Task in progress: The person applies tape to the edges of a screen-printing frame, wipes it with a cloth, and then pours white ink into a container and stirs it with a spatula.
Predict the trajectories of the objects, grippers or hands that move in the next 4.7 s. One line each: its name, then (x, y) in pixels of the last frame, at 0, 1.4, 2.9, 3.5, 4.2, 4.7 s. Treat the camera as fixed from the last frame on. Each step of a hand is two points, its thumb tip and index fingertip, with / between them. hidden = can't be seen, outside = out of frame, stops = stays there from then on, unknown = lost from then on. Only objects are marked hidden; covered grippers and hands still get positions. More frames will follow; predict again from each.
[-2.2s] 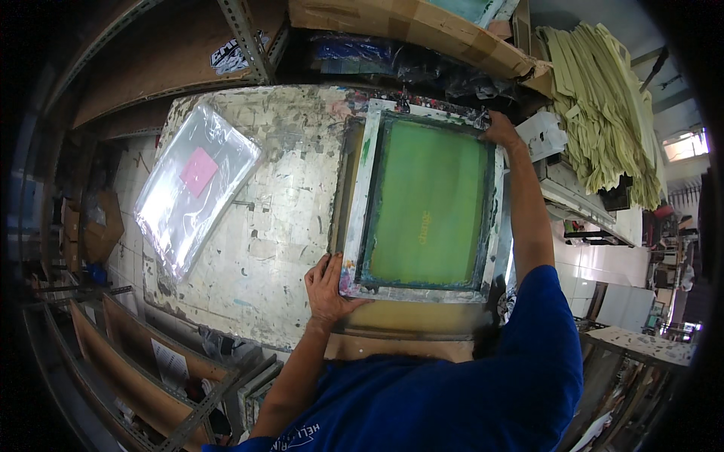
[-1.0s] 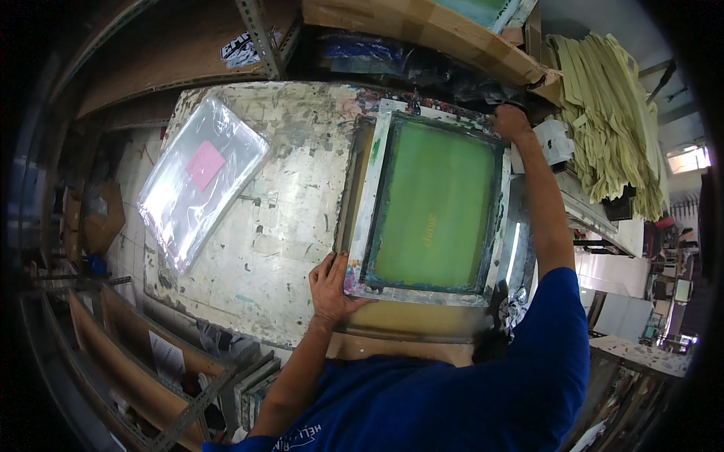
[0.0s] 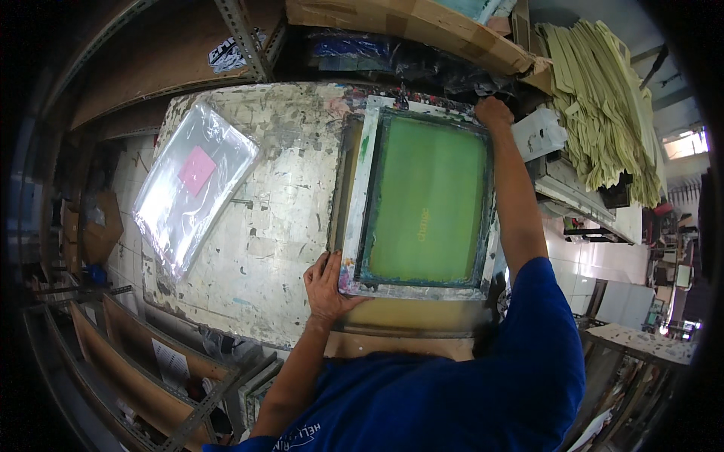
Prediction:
right hand: (479, 104)/(486, 106) (400, 90)/(404, 90) (411, 91)/(408, 83) (415, 91)/(409, 85) (475, 104)/(482, 96) (481, 105)/(488, 106)

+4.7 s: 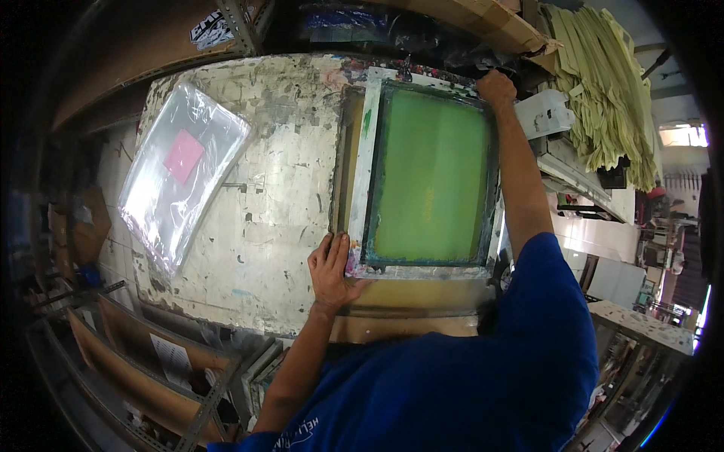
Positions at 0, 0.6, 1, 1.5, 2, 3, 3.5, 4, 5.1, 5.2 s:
right hand: (483, 79)/(490, 81) (490, 82)/(488, 73) (491, 89)/(485, 74) (490, 83)/(488, 75) (484, 84)/(492, 82) (409, 62)/(402, 54) (440, 67)/(447, 52) (481, 82)/(481, 75) (534, 210)/(541, 199) (540, 224)/(546, 214)

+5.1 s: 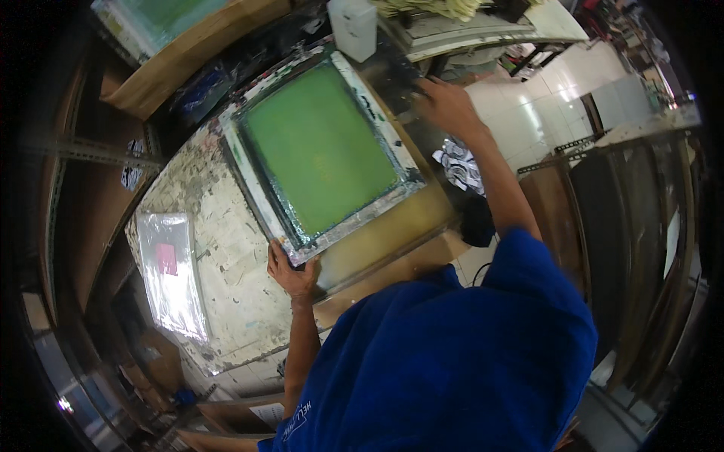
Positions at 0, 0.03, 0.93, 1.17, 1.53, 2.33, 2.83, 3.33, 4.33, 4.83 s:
green mesh screen-printing frame: (319, 150) (319, 150) (332, 162) stops
black and white cloth scraps: (458, 165) (458, 165) (455, 181) (459, 187) (453, 181) (448, 177) (444, 181) (444, 179) (425, 135) (430, 144)
left hand: (319, 255)/(272, 242) (319, 255)/(271, 242) (284, 257)/(241, 249) (280, 258)/(236, 249) (281, 257)/(238, 249) (290, 257)/(245, 246) stops
right hand: (416, 98)/(418, 83) (436, 105)/(439, 91) (459, 186)/(465, 166) (460, 186)/(458, 172) (454, 179)/(453, 167) (446, 171)/(445, 159) (438, 171)/(440, 162) (430, 170)/(422, 154) (422, 138)/(424, 134) (426, 135)/(426, 128)

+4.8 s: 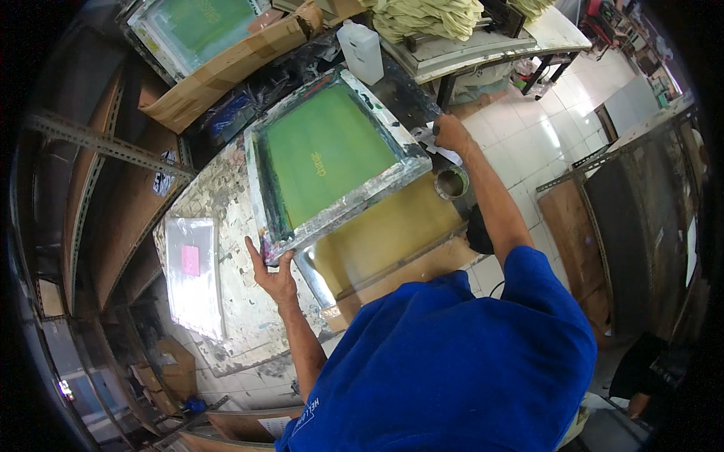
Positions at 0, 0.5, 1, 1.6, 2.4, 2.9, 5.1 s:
roll of clear tape: (451, 183) (448, 183) (363, 228) stops
left hand: (291, 249)/(247, 236) (293, 250)/(249, 238) (296, 252)/(257, 238) (311, 253)/(272, 247) (383, 369)/(353, 377) (482, 397)/(481, 402) unknown
right hand: (436, 136)/(437, 131) (455, 164)/(462, 169) (406, 221)/(390, 210) (422, 240)/(410, 231) (412, 227)/(410, 216) (407, 221)/(408, 203) (474, 200)/(476, 201)

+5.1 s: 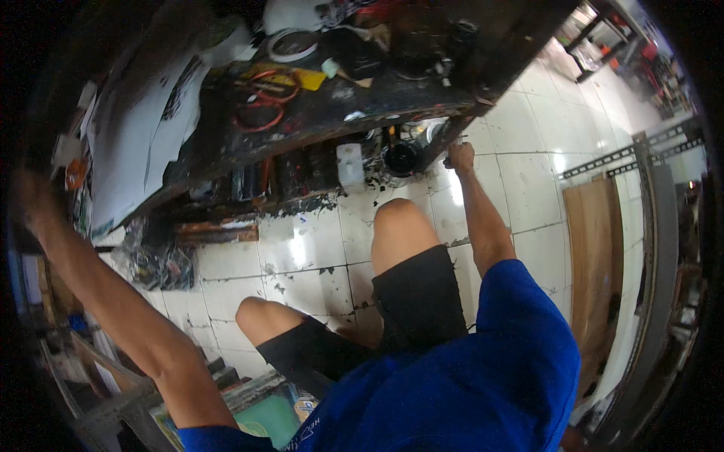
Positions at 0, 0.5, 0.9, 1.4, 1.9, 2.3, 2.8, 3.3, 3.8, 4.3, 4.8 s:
white ink tub: (439, 136) (483, 173) (472, 182) (380, 259) hidden hidden hidden hidden hidden hidden hidden
thin stirring spatula: hidden (494, 176) (486, 173) (387, 233) hidden hidden hidden hidden hidden hidden hidden
right hand: (449, 145)/(452, 150) (497, 179)/(499, 181) (502, 183)/(505, 184) (420, 236)/(432, 220) unknown

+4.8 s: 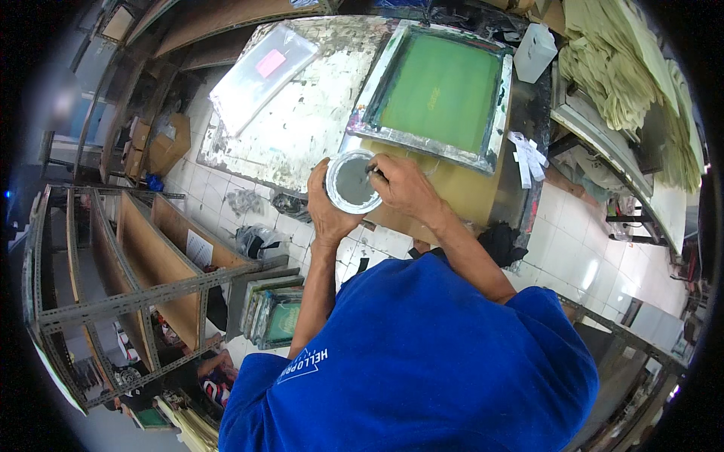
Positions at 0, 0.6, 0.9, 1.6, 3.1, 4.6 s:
white ink tub: (355, 182) (321, 174) (327, 174) (360, 177) (361, 206) (320, 191)
thin stirring spatula: (370, 171) (335, 161) (340, 163) (375, 171) (368, 209) (335, 179)
white plastic jug: (534, 52) (532, 52) (543, 65) (476, 174) (399, 215) (543, 133)
left hand: (371, 199)/(324, 163) (351, 190)/(294, 170) (352, 186)/(298, 170) (373, 193)/(333, 165) (371, 222)/(339, 188) (347, 208)/(295, 187)
right hand: (372, 179)/(373, 167) (519, 49)/(560, 67) (534, 57)/(561, 65) (479, 197)/(488, 154) (411, 228)/(409, 210) (536, 135)/(555, 115)

